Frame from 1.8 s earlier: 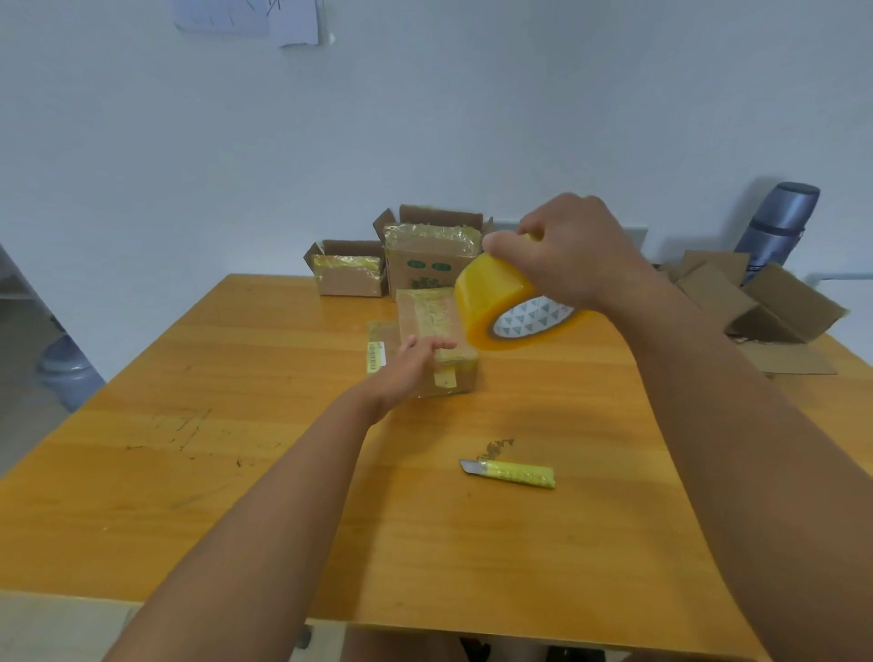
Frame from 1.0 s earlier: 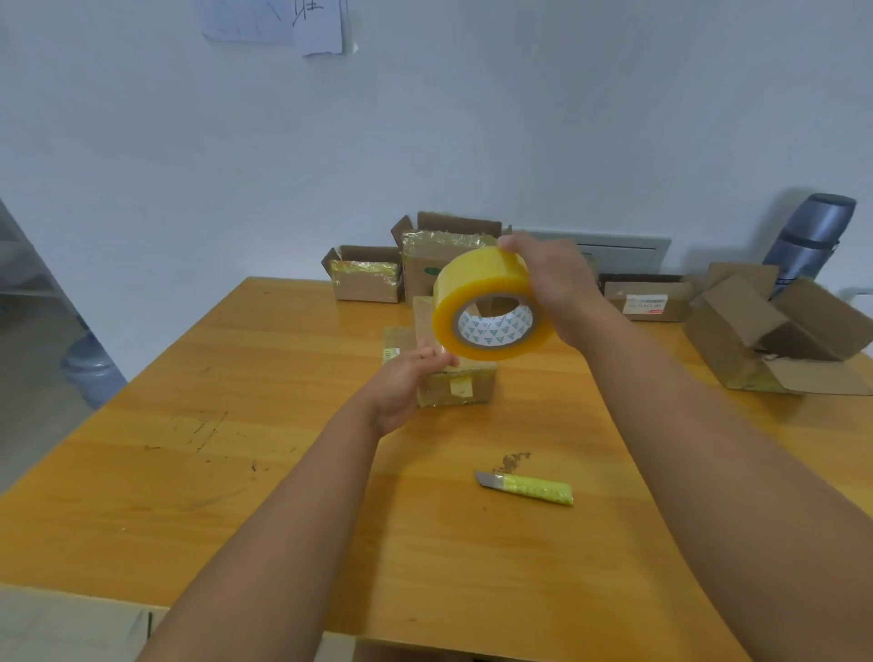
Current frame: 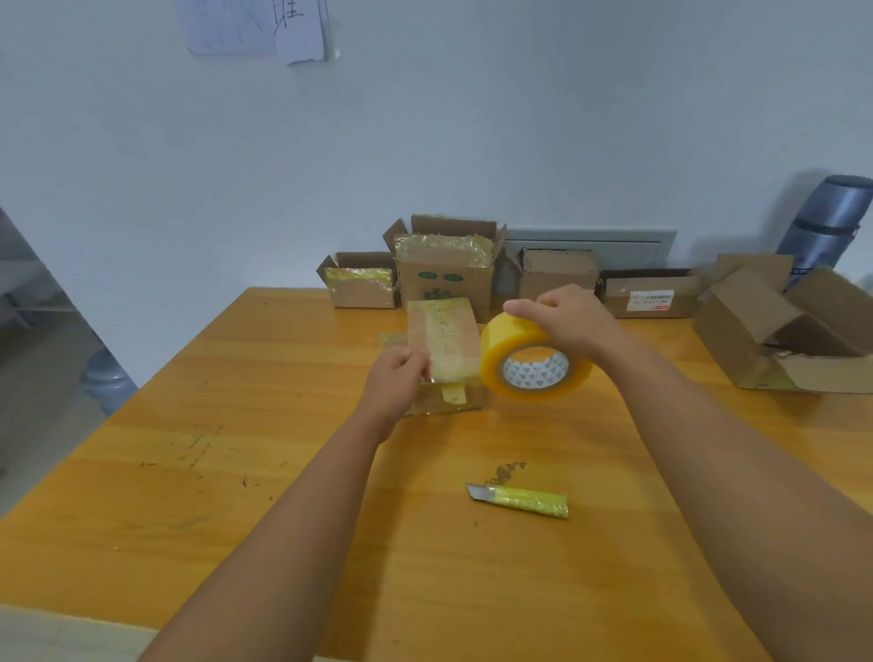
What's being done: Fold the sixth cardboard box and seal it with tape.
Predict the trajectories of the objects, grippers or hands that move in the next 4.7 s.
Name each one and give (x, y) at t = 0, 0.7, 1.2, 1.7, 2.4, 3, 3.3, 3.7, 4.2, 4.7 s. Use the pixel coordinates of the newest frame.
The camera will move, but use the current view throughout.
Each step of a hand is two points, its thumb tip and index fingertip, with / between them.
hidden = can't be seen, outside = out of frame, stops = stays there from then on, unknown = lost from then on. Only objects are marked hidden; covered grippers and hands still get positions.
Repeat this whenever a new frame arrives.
small taped cardboard box: (445, 352) (444, 355) (442, 354) (445, 350) (446, 352) (456, 348) (456, 344) (458, 341) (444, 351) (434, 361)
roll of yellowish packing tape: (535, 356) (522, 342) (516, 343) (513, 343) (518, 336) (575, 378) (572, 376) (568, 376) (622, 395) (624, 397)
left hand: (427, 361)/(425, 380) (417, 370)/(407, 392) (416, 385)/(412, 394) (419, 386)/(427, 355) (438, 390)/(432, 371) (436, 386)/(440, 368) (428, 388)/(440, 367) (501, 382)/(476, 356) (477, 393)/(459, 386) (461, 411)/(458, 381)
right hand: (504, 302)/(545, 332) (488, 292)/(527, 315) (477, 298)/(515, 317) (473, 296)/(514, 314) (529, 342)/(544, 276) (596, 376)/(597, 324) (590, 371)/(594, 314) (587, 371)/(594, 315) (643, 386)/(644, 332) (648, 403)/(668, 340)

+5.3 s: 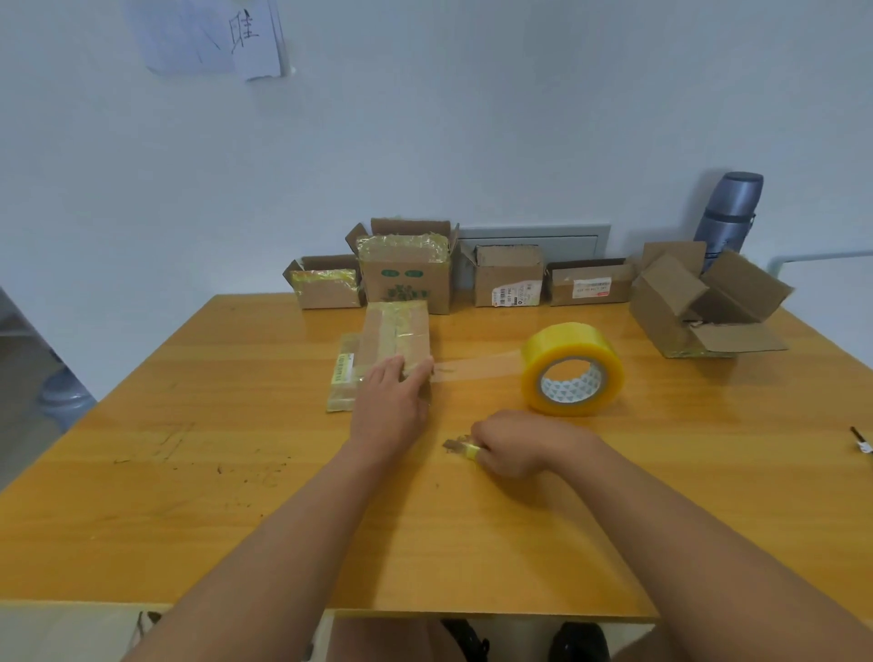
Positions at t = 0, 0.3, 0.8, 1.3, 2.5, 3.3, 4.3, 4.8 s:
small taped cardboard box: (393, 345) (393, 345) (394, 343) (394, 343) (393, 344) (393, 342) (362, 338) (364, 338)
yellow utility knife: (472, 449) (484, 359) (472, 314) (461, 345) (479, 465) (475, 471) stops
left hand: (416, 397)/(424, 361) (415, 399)/(422, 369) (432, 387)/(423, 370) (417, 393)/(421, 369) (408, 389)/(423, 354) (415, 391)/(420, 364) (389, 378)/(391, 361) (380, 376)/(376, 369)
right hand: (478, 456)/(489, 456) (474, 347)/(457, 329) (453, 319)/(459, 343) (449, 360)/(451, 378) (478, 460)/(503, 441) (454, 354)/(472, 369) (434, 416)/(447, 408) (405, 341)/(408, 362)

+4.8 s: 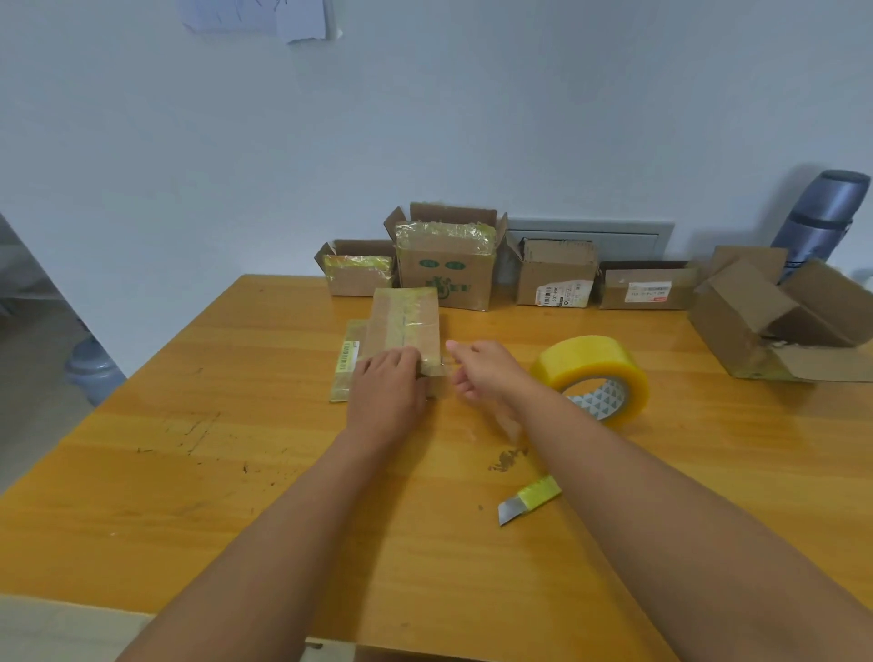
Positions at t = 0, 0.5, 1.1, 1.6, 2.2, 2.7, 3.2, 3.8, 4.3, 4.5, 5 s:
left hand: (419, 378)/(415, 371) (405, 389)/(385, 353) (388, 356)/(389, 362) (405, 371)/(387, 366) (400, 383)/(386, 371) (395, 380)/(378, 360) (379, 380)/(373, 375) (369, 381)/(373, 377) (372, 386)/(373, 389) (371, 392)/(380, 393) (380, 382)/(373, 380)
right hand: (449, 342)/(451, 366) (443, 364)/(448, 366) (447, 361)/(433, 363) (428, 367)/(449, 369) (427, 381)/(434, 362) (431, 379)/(432, 357) (441, 376)/(453, 369) (453, 376)/(454, 378) (449, 385)/(450, 392) (450, 380)/(451, 383) (445, 376)/(454, 377)

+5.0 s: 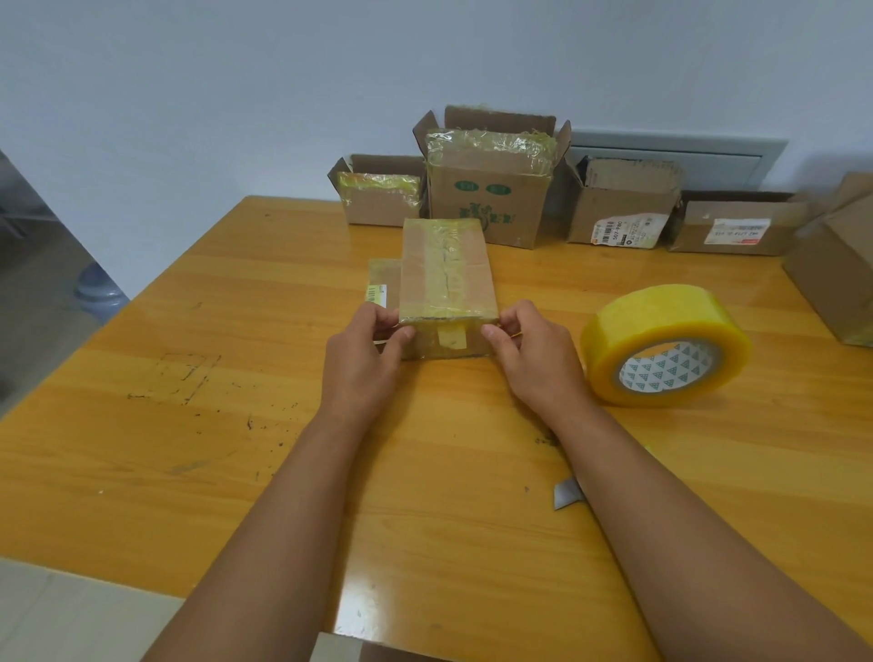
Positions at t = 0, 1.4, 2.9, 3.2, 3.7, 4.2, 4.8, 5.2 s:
small taped cardboard box: (446, 285) (443, 287) (445, 285) (449, 284) (445, 294) (419, 303) (367, 317) (404, 317)
left hand: (406, 330)/(398, 327) (410, 328)/(391, 329) (384, 323)/(390, 322) (391, 328)/(412, 324) (374, 295)/(369, 298) (329, 295)/(324, 288) (433, 332)/(396, 306) (410, 355)/(391, 323)
right hand: (486, 325)/(497, 328) (488, 332)/(493, 340) (486, 310)/(499, 338) (488, 311)/(499, 335) (437, 328)/(454, 339) (466, 314)/(502, 270) (455, 344)/(446, 335) (453, 339)/(455, 323)

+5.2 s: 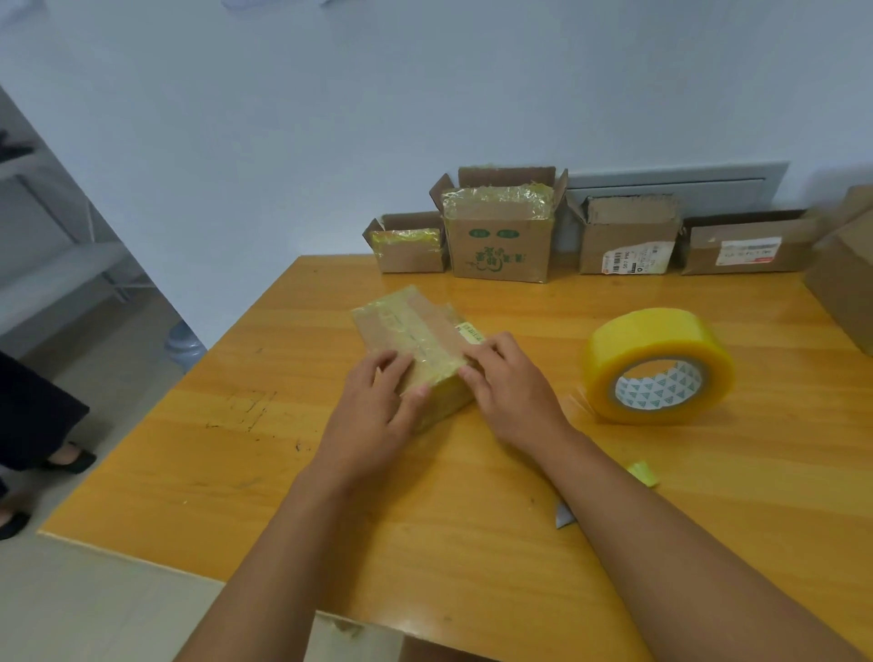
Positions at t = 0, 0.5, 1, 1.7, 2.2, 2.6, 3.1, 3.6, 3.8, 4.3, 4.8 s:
small taped cardboard box: (417, 351) (430, 351) (461, 352) (460, 336) (456, 344) stops
roll of yellowish packing tape: (657, 366) (657, 366) (657, 366) (648, 371) (623, 363) (625, 317) (569, 308) (595, 325) (592, 341) (591, 347) (599, 367)
left hand: (424, 383)/(410, 357) (412, 392)/(404, 354) (433, 384)/(431, 349) (503, 381)/(509, 360) (550, 400)/(563, 379) (481, 390)/(491, 404) (434, 385)/(435, 384) (380, 347)/(384, 345) (392, 361)/(396, 360) (402, 373)/(403, 383) (423, 352)/(419, 367)
right hand: (462, 368)/(465, 354) (465, 374)/(472, 374) (533, 342)/(546, 313) (603, 398)/(626, 336) (581, 396)/(591, 311) (594, 332)/(602, 243) (544, 314)/(558, 230) (552, 339)/(573, 261) (545, 349)/(562, 274) (533, 352)/(548, 286) (540, 369)/(557, 310)

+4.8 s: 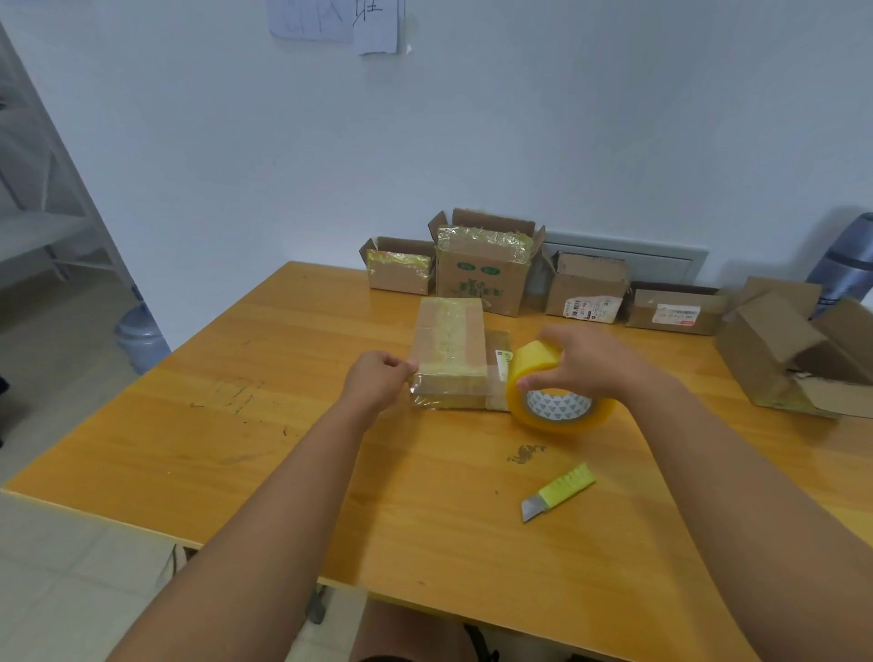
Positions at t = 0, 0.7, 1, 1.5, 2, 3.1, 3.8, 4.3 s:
small taped cardboard box: (452, 352) (466, 343) (473, 338) (448, 329) (439, 330) (426, 323) stops
roll of yellowish packing tape: (559, 388) (562, 391) (558, 389) (613, 395) stops
yellow utility knife: (559, 491) (559, 491) (559, 491) (559, 491) (559, 491) (502, 330) (494, 346) (488, 351)
left hand: (413, 360)/(408, 372) (486, 398)/(479, 359) (486, 385)/(467, 371) (450, 365)/(435, 354) (442, 377)/(440, 344) stops
right hand: (515, 381)/(531, 337) (547, 389)/(556, 324) (574, 405)/(592, 371) (634, 391)/(645, 348) (580, 427)/(573, 397) (477, 321)/(488, 324) (475, 345)/(475, 346) (467, 352)/(471, 340)

